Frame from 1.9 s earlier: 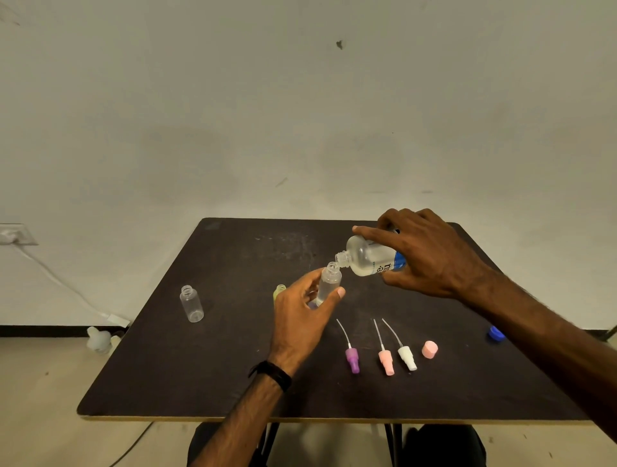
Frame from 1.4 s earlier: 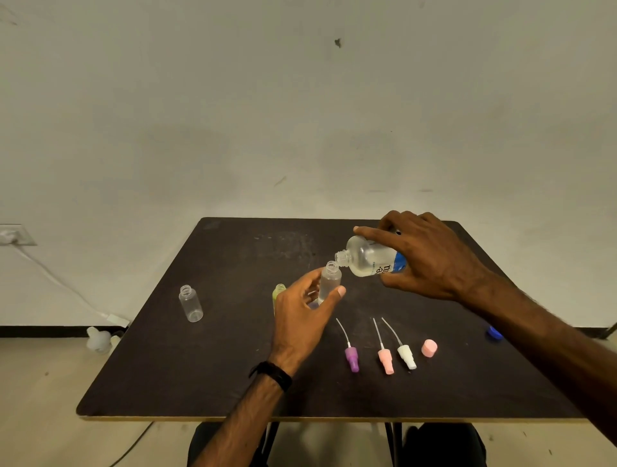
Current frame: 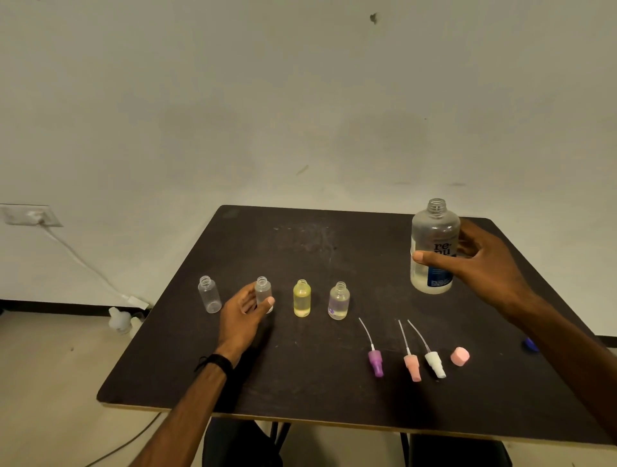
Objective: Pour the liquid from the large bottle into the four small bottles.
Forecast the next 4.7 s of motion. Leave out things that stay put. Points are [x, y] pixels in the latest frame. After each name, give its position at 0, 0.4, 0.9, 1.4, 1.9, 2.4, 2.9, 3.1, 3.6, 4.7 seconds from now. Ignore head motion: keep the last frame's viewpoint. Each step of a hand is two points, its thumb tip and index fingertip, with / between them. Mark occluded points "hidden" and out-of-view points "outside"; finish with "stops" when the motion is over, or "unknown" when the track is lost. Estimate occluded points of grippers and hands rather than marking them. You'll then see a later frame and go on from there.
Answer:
large clear bottle with blue label: [434, 248] [433, 247] [443, 245] [417, 252] [418, 257] [413, 257] stops
small clear bottle: [209, 295] [209, 295] [214, 287] [356, 279] [359, 282] [357, 286] stops
left hand: [274, 304]/[264, 284] [223, 306]/[186, 296] [229, 284]/[212, 271] [373, 282]/[362, 258] [379, 287]/[367, 262] [379, 289]/[368, 265] [377, 289]/[367, 265] [378, 289]/[365, 265] stops
right hand: [424, 259]/[433, 221] [421, 257]/[430, 221] [432, 256]/[443, 214] [411, 277]/[410, 215] [421, 282]/[411, 222] [421, 283]/[405, 224] [425, 277]/[404, 221] stops

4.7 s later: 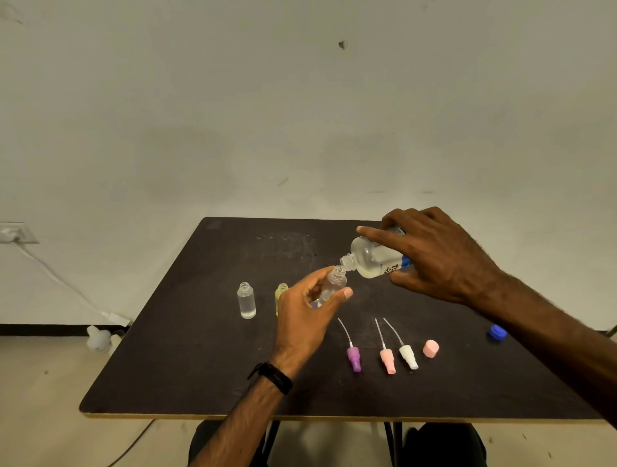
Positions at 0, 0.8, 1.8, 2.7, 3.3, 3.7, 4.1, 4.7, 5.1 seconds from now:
large clear bottle with blue label: [378, 256] [377, 256] [379, 256] [378, 260] [409, 271] [412, 276] [412, 280] stops
small clear bottle: [331, 287] [332, 287] [333, 287] [334, 283] [286, 293] [230, 309] [195, 311] [209, 296] [210, 297]
left hand: [349, 290]/[336, 267] [348, 289]/[337, 267] [350, 289]/[339, 266] [348, 282]/[336, 261] [298, 294]/[286, 270] [240, 313]/[229, 289] [205, 312]/[194, 291] [216, 295]/[212, 278] [216, 298]/[214, 279]
right hand: [389, 273]/[367, 224] [390, 272]/[366, 224] [392, 269]/[368, 223] [378, 283]/[368, 230] [398, 276]/[410, 248] [400, 283]/[419, 259] [401, 286]/[422, 264] [404, 291]/[424, 267] [403, 291]/[423, 270]

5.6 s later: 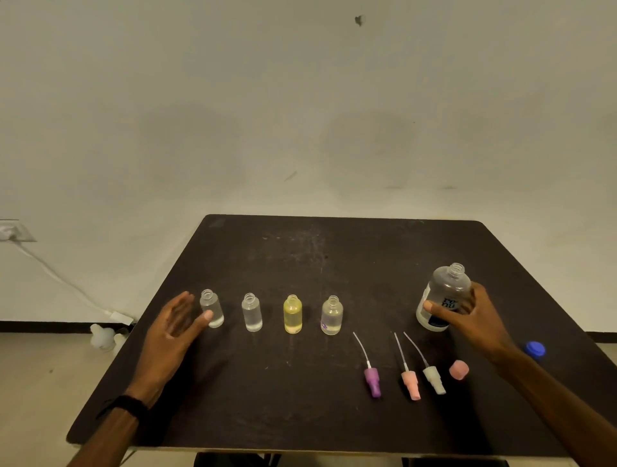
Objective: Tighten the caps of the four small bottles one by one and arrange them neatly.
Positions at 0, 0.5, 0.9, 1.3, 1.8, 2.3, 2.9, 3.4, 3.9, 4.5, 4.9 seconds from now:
pink screw cap: [459, 370] [459, 370] [458, 373] [461, 363] [336, 291] [334, 298] stops
left hand: [208, 319]/[192, 292] [258, 370]/[245, 346] [353, 380]/[327, 344] [350, 351]/[317, 324] [345, 329]/[320, 307] [340, 320]/[331, 301] [340, 321]/[331, 302] stops
right hand: [430, 307]/[455, 279] [474, 389]/[472, 352] [456, 384]/[442, 362] [457, 374]/[448, 359] [334, 291]/[327, 282] [329, 297]/[324, 291] [322, 304]/[331, 283] [330, 305]/[326, 286] [330, 310]/[324, 292] [331, 301]/[326, 293] [330, 303]/[325, 294]

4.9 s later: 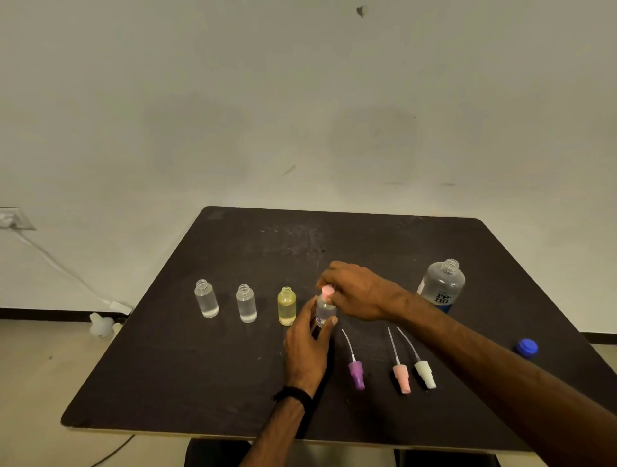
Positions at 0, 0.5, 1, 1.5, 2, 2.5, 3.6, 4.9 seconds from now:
small bottle with purple label: [325, 309] [326, 310] [329, 265] [320, 222] stops
pink screw cap: [328, 292] [328, 292] [334, 250] [322, 209] stops
white spray cap with tube: [424, 373] [424, 373] [424, 373] [424, 373] [424, 373] hidden [429, 368] [295, 255]
left hand: [335, 318]/[324, 297] [329, 336]/[309, 308] [338, 352]/[312, 319] [343, 341]/[314, 320] [333, 337]/[317, 311] [327, 349]/[317, 331] [304, 310]/[269, 288] [298, 310]/[289, 294]
right hand: [324, 296]/[320, 286] [322, 321]/[324, 293] [325, 272]/[332, 257] [314, 225]/[323, 217] [313, 225]/[332, 213] [354, 367]/[363, 351] [417, 379]/[427, 369] [292, 258]/[285, 250]

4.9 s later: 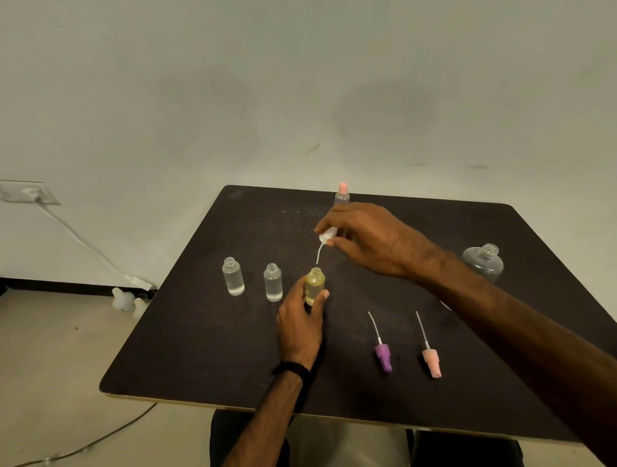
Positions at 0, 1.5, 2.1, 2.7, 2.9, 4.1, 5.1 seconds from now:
small yellow bottle: [314, 286] [314, 287] [314, 287] [314, 287] [313, 288] [321, 283] [321, 201]
white spray cap with tube: [328, 235] [316, 268] [316, 268] [316, 268] [315, 267] [322, 264] [322, 186]
left hand: [326, 291]/[317, 274] [326, 291]/[315, 274] [325, 291]/[318, 275] [326, 291]/[318, 276] [326, 291]/[318, 276] [327, 294]/[319, 267] [329, 225]/[316, 206]
right hand: [326, 238]/[319, 229] [315, 267]/[308, 264] [321, 272]/[309, 262] [319, 276]/[307, 267] [312, 268]/[312, 261] [314, 291]/[320, 278] [320, 201]/[324, 210]

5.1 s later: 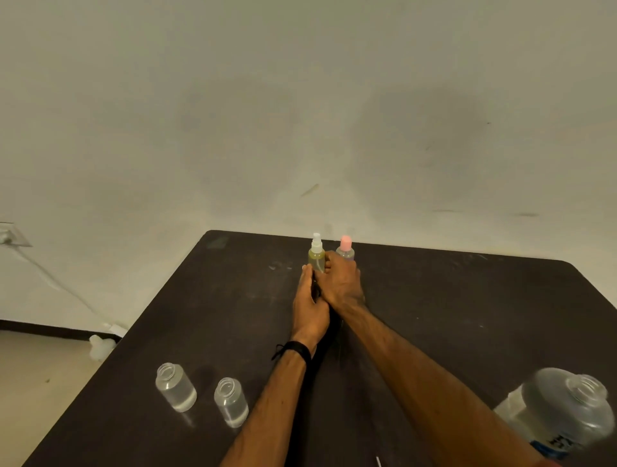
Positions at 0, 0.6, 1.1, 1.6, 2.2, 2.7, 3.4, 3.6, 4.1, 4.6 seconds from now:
pink spray cap with tube: outside outside outside outside [286, 379] [226, 370] [217, 383] [222, 380] [224, 386] [223, 387]
left hand: [327, 293]/[310, 265] [336, 303]/[309, 275] outside/[267, 428] outside/[190, 446] [248, 424]/[209, 384] [243, 419]/[232, 393] stops
right hand: [315, 261]/[320, 272] [316, 276]/[324, 278] outside/[453, 461] outside [271, 412]/[260, 368] [208, 378]/[205, 361] [208, 397]/[200, 385] [216, 394]/[205, 380] [203, 421]/[213, 373] [212, 427]/[200, 379]

